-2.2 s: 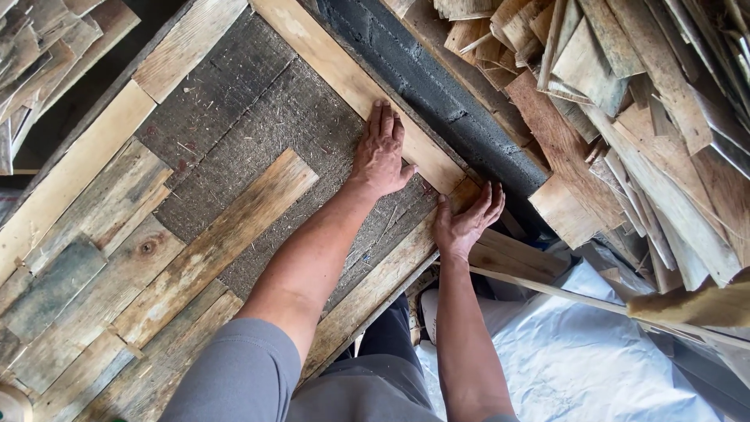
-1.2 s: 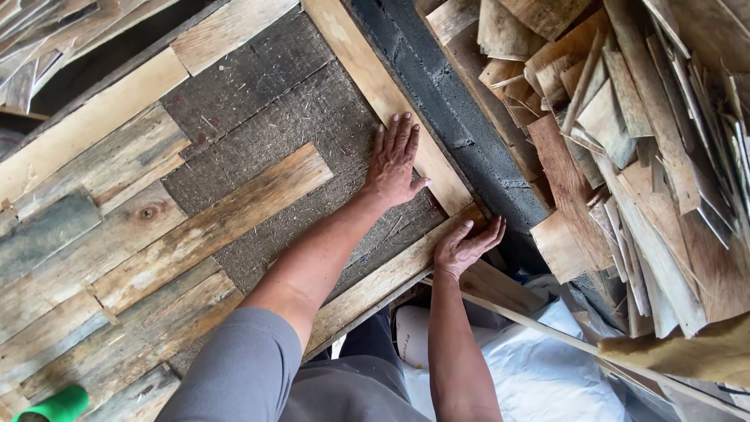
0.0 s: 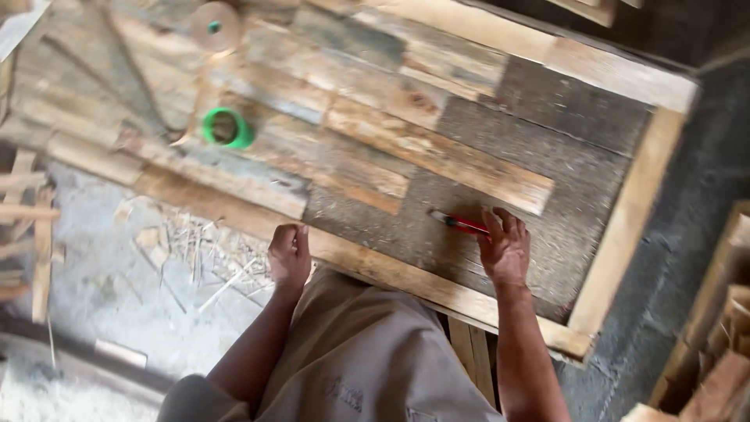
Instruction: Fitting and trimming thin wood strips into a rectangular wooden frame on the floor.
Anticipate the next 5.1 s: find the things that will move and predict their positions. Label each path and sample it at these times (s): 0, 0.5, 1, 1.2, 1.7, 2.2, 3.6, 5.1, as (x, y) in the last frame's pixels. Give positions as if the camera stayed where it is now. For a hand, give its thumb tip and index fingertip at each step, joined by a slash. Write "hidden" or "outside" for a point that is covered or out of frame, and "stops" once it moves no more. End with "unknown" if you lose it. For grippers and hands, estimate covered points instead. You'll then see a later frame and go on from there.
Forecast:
red utility knife: (464, 224) (482, 236) (331, 183) (260, 169) (207, 139) (204, 135) (213, 146) (186, 123)
roll of brown paper tape: (216, 27) (216, 27) (216, 27) (207, 38) (181, 30) (160, 29) (132, 28) (64, 31)
left hand: (305, 228)/(303, 233) (182, 184)/(184, 180) (189, 154)/(195, 156) (191, 154)/(192, 147) (180, 154)/(181, 128) (175, 151)/(176, 121) (188, 135)/(193, 132) (195, 141)/(198, 115)
right hand: (476, 235)/(485, 213) (469, 238)/(477, 232) (298, 188)/(304, 178) (230, 174)/(225, 163) (184, 140)/(177, 128) (190, 137)/(180, 128) (218, 153)/(203, 137) (201, 129)/(187, 116)

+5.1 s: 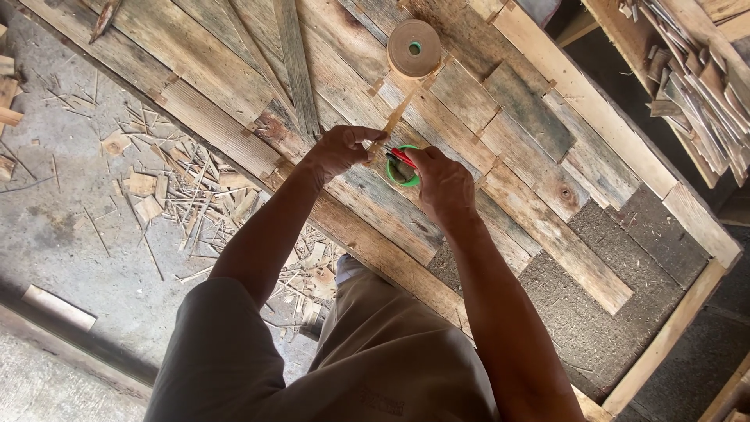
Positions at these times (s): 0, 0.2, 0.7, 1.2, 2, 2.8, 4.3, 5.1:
red utility knife: (403, 157) (402, 158) (390, 162) (481, 207) (498, 289) stops
roll of brown paper tape: (415, 49) (415, 49) (408, 52) (429, 134) stops
small piece of brown paper tape: hidden hidden hidden (365, 181) (443, 304) (478, 292) (437, 244) (414, 237)
left hand: (371, 158)/(386, 134) (370, 160)/(386, 135) (373, 153)/(385, 126) (365, 193)/(351, 155) (450, 312)/(441, 295) (453, 298)/(459, 295) (404, 234)/(385, 232) (410, 229)/(403, 217)
right hand: (420, 172)/(408, 150) (417, 174)/(408, 152) (409, 178)/(400, 161) (481, 217)/(487, 215) (454, 314)/(450, 305) (488, 294)/(487, 292) (439, 247)/(455, 241) (419, 267)/(422, 237)

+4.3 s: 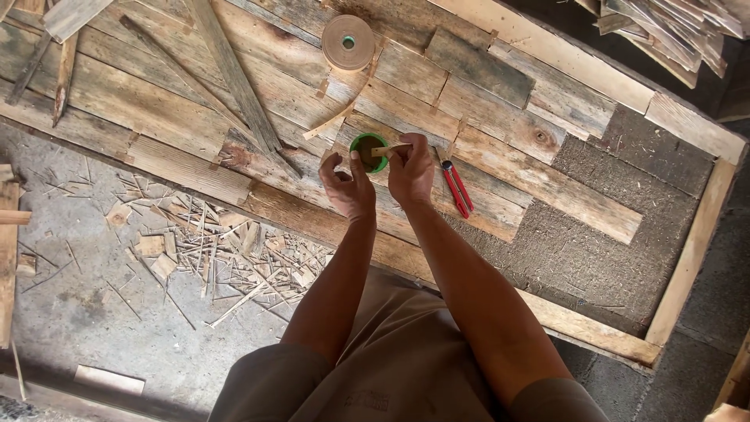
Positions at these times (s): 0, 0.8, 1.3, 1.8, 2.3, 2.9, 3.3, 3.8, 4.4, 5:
small piece of brown paper tape: (387, 149) (364, 150) (368, 168) (479, 239) (608, 350) (629, 364) (625, 357) (625, 349) (620, 342) (620, 341)
left hand: (355, 151)/(341, 156) (360, 145)/(349, 135) (367, 165)/(349, 150) (476, 235)/(485, 209) (561, 348)/(567, 337) (583, 363)/(593, 357) (599, 356)/(608, 350) (591, 342)/(609, 342) stops
right hand: (390, 151)/(403, 140) (378, 177)/(369, 145) (394, 168)/(395, 149) (488, 246)/(487, 241) (610, 354)/(611, 351) (634, 367)/(632, 366) (631, 360)/(629, 359) (633, 354)/(632, 353) (626, 344)/(624, 347) (629, 346)/(627, 350)

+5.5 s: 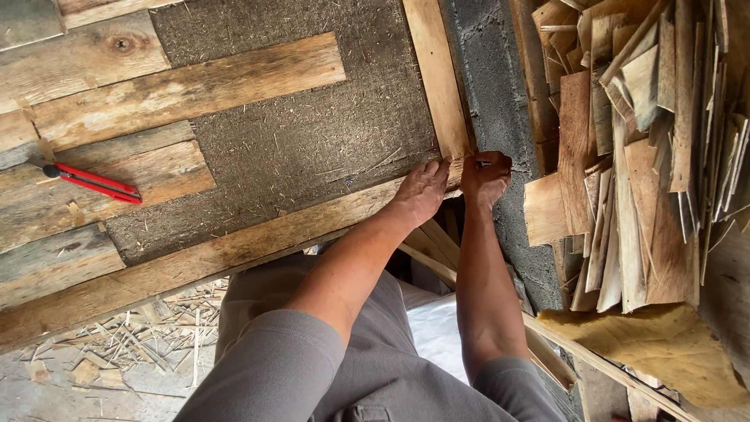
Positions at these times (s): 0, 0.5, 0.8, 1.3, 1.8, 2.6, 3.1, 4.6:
right hand: (471, 156)/(478, 160) (469, 154)/(479, 161) (462, 172)/(473, 150) (457, 173)/(468, 150) (461, 165)/(468, 144) (462, 171)/(473, 149) (460, 169)/(473, 146) (457, 185)/(469, 169)

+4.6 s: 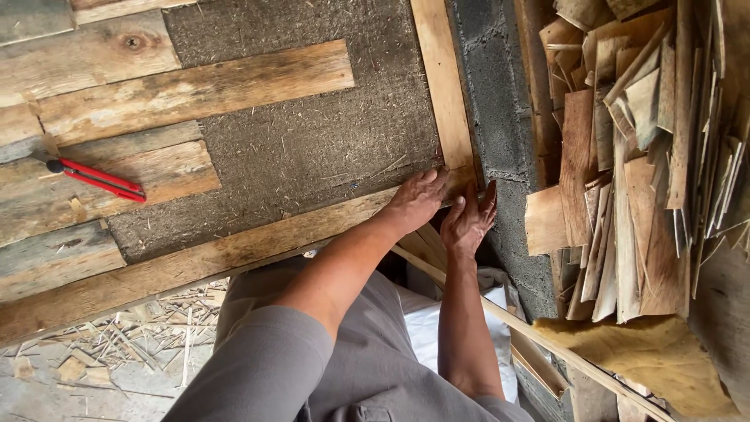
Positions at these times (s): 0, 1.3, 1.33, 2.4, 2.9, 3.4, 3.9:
small piece of brown paper tape: (79, 209) (79, 209) (79, 209) (7, 250) (10, 244) (39, 230) (55, 232)
left hand: (430, 198)/(443, 178) (22, 379)/(28, 377) (13, 387)/(19, 384) outside outside outside outside
right hand: (461, 195)/(473, 180) (54, 250)/(34, 236) (48, 249)/(31, 237) outside outside outside outside

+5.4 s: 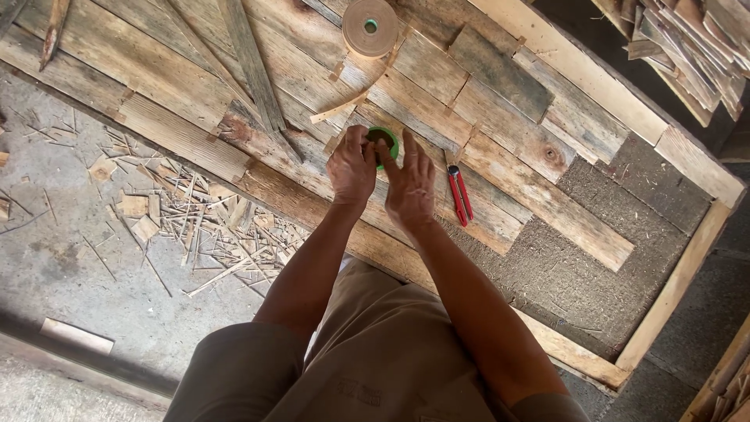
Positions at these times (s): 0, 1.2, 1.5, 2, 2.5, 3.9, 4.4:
small piece of brown paper tape: (375, 149) (490, 253) (532, 275) (673, 280) (732, 233) (711, 222) (741, 224)
left hand: (367, 139)/(364, 132) (487, 251)/(490, 234) (537, 267)/(545, 246) (534, 280)/(535, 259) (481, 267)/(475, 252) (467, 264)/(459, 245) (456, 265)/(448, 247)
right hand: (403, 181)/(380, 143) (493, 257)/(492, 251) (540, 274)/(538, 271) (692, 287)/(682, 278) (734, 231)/outside (725, 233)/(734, 238) (731, 225)/(747, 220)

